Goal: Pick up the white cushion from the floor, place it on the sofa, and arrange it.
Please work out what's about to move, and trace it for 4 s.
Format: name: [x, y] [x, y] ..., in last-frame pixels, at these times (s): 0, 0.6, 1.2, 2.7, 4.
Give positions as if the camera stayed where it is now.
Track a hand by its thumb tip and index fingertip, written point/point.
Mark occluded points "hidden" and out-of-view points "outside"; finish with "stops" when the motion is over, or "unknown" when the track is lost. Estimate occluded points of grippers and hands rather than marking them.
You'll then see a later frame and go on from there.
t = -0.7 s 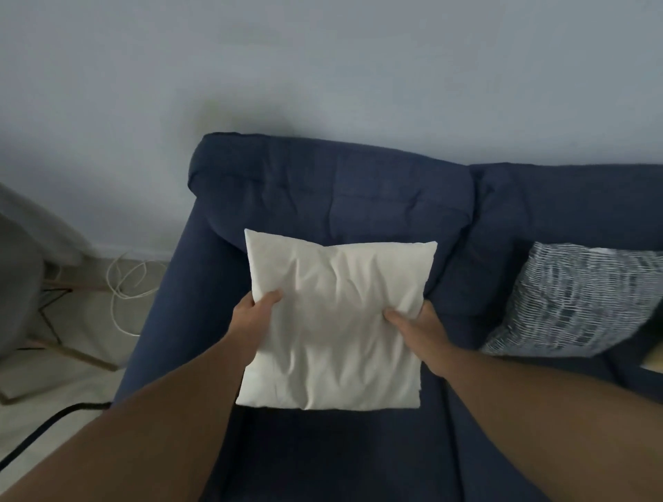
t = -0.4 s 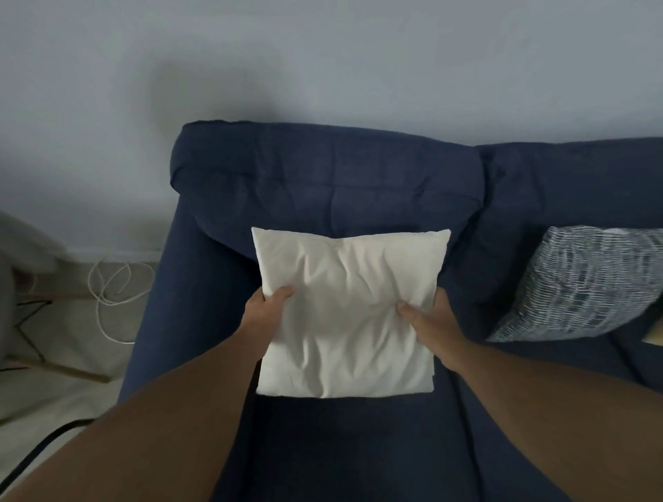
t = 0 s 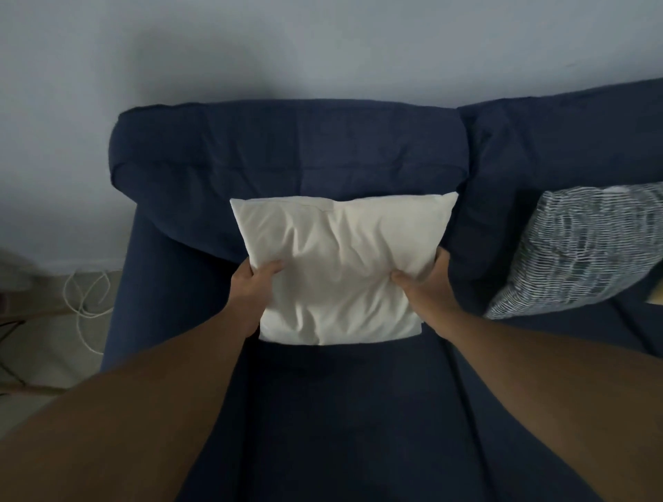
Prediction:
white cushion: [341, 271] [351, 269] [352, 266] [353, 261] [356, 261]
left hand: [280, 259]/[277, 254] [299, 259]/[286, 251] [273, 209]/[271, 213] [275, 189]/[268, 196] [301, 279]/[282, 244]
right hand: [391, 270]/[423, 245] [402, 265]/[424, 246] [411, 223]/[420, 215] [428, 201]/[434, 199] [434, 299]/[437, 283]

